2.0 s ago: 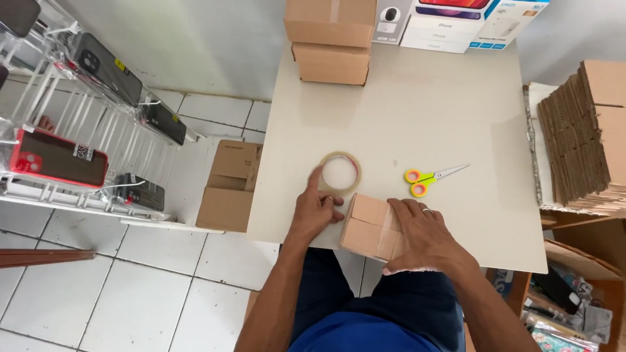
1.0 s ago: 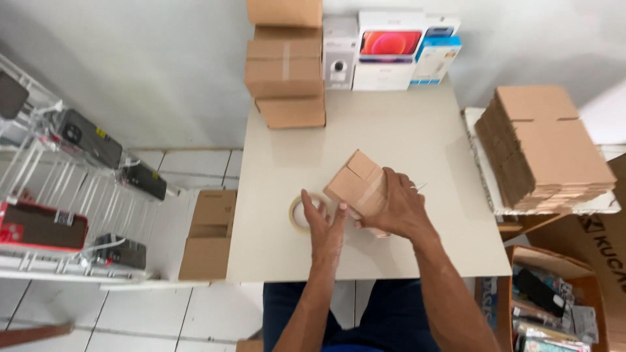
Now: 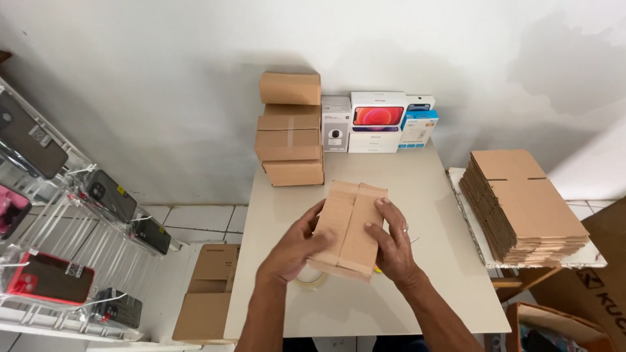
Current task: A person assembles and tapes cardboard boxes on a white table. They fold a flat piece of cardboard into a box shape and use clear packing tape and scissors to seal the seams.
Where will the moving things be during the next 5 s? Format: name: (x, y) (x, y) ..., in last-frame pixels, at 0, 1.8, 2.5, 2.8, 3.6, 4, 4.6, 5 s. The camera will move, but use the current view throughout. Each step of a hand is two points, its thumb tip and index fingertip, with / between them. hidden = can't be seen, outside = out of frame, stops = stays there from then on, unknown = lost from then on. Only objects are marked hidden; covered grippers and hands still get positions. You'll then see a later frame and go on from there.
small taped cardboard box: (349, 230) (340, 294) (353, 289) (341, 250) (270, 116) (274, 113) (274, 117) (280, 150)
left hand: (335, 242)/(329, 200) (270, 315)/(266, 302) (321, 308)/(313, 291) (306, 264)/(299, 242) (256, 123)/(242, 117) (253, 113)/(242, 112) (241, 123)/(228, 124) (235, 155)/(229, 160)

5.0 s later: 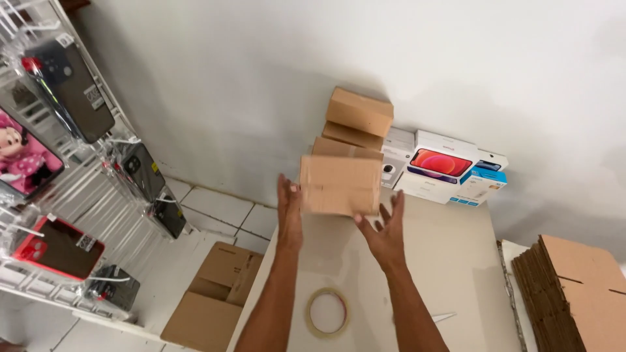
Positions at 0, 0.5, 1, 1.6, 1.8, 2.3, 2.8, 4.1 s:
small taped cardboard box: (340, 185) (365, 162) (357, 143) (351, 145) (352, 146) stops
left hand: (293, 181)/(278, 177) (281, 158)/(309, 145) (351, 176)/(305, 143) (350, 171)/(308, 143) (344, 166)/(314, 146) (340, 135)/(328, 129) stops
right hand: (353, 216)/(401, 193) (392, 169)/(397, 167) (394, 154)/(389, 132) (351, 160)/(348, 139) (350, 166)/(349, 146) (350, 166)/(347, 147) (350, 126)/(348, 122) (340, 121)/(349, 117)

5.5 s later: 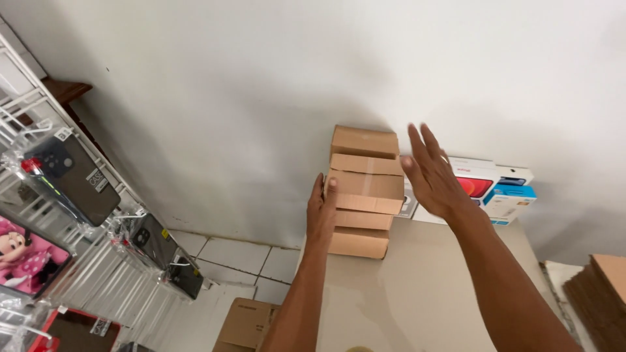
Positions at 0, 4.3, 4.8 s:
left hand: (335, 174)/(321, 175) outside outside/(337, 330)
right hand: (401, 157)/(409, 126) outside unknown

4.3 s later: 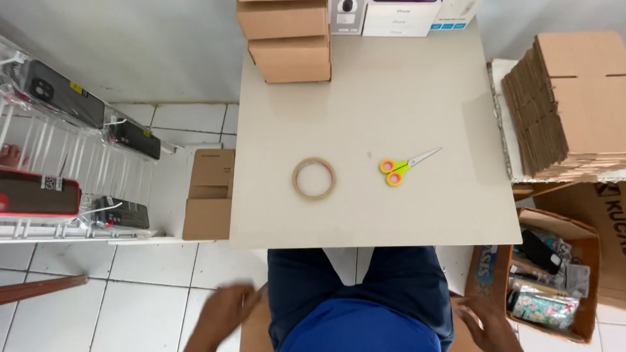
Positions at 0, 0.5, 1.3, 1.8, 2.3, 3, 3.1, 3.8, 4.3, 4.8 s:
foldable cardboard box blank: (587, 93) (587, 93) (587, 93) (587, 93) (587, 90) (616, 69) outside (462, 97) (355, 174) (336, 186)
left hand: (262, 294)/(248, 306) (330, 200)/(286, 150) (324, 200)/(290, 155) (323, 199)/(288, 156) (322, 199)/(288, 156) (321, 198)/(286, 155) (321, 198)/(287, 155) (319, 185)/(291, 160) (345, 160)/(352, 147) (331, 169)/(348, 162)

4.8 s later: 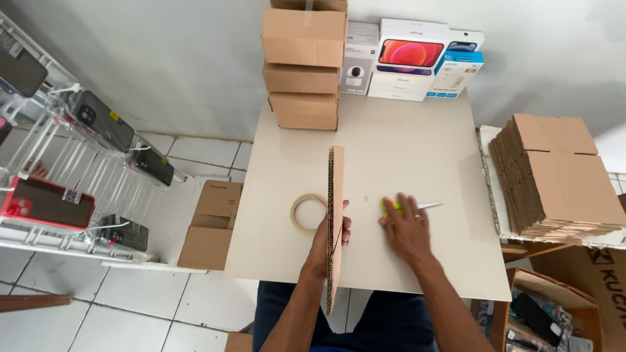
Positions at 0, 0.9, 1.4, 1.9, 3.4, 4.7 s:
yellow and orange scissors: (404, 206) (425, 209) stops
foldable cardboard box blank: (335, 225) (347, 236) (351, 226) (355, 227) (347, 237) (344, 223)
left hand: (331, 208)/(348, 203) (335, 213)/(353, 201) (340, 221)/(332, 205) (331, 221)/(323, 210) (306, 216)/(322, 211) (306, 226)/(310, 227)
right hand: (381, 220)/(386, 200) (357, 259)/(358, 233) (374, 249)/(367, 236) (384, 253)/(374, 242) (385, 262)/(383, 244) (398, 235)/(383, 227)

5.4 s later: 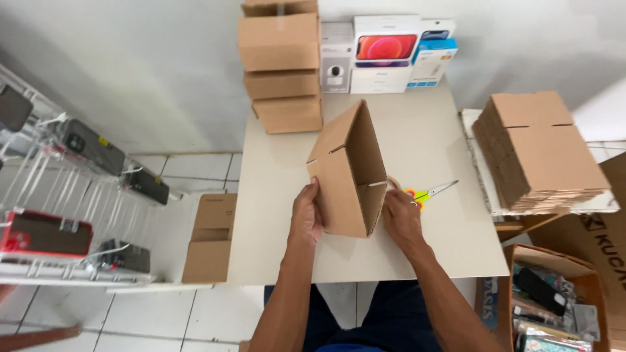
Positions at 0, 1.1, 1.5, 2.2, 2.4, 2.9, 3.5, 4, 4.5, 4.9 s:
foldable cardboard box blank: (347, 173) (350, 195) (338, 194) (326, 188) (326, 189) (335, 189) (331, 191) (330, 190) (327, 191) (332, 195)
left hand: (318, 177)/(325, 182) (348, 172)/(318, 145) (320, 180)/(315, 144) (291, 171)/(302, 150) (296, 173)/(306, 151) (325, 172)/(325, 174) (321, 191)/(316, 167) (319, 180)/(308, 148) (348, 244)/(339, 181) (329, 232)/(350, 190)
right hand: (387, 205)/(383, 198) (380, 195)/(376, 186) (349, 189)/(353, 170) (365, 190)/(348, 174) (355, 190)/(352, 168) (343, 188)/(358, 166) (363, 181)/(351, 173) (348, 205)/(343, 183) (347, 191)/(341, 183) (372, 174)/(353, 179)

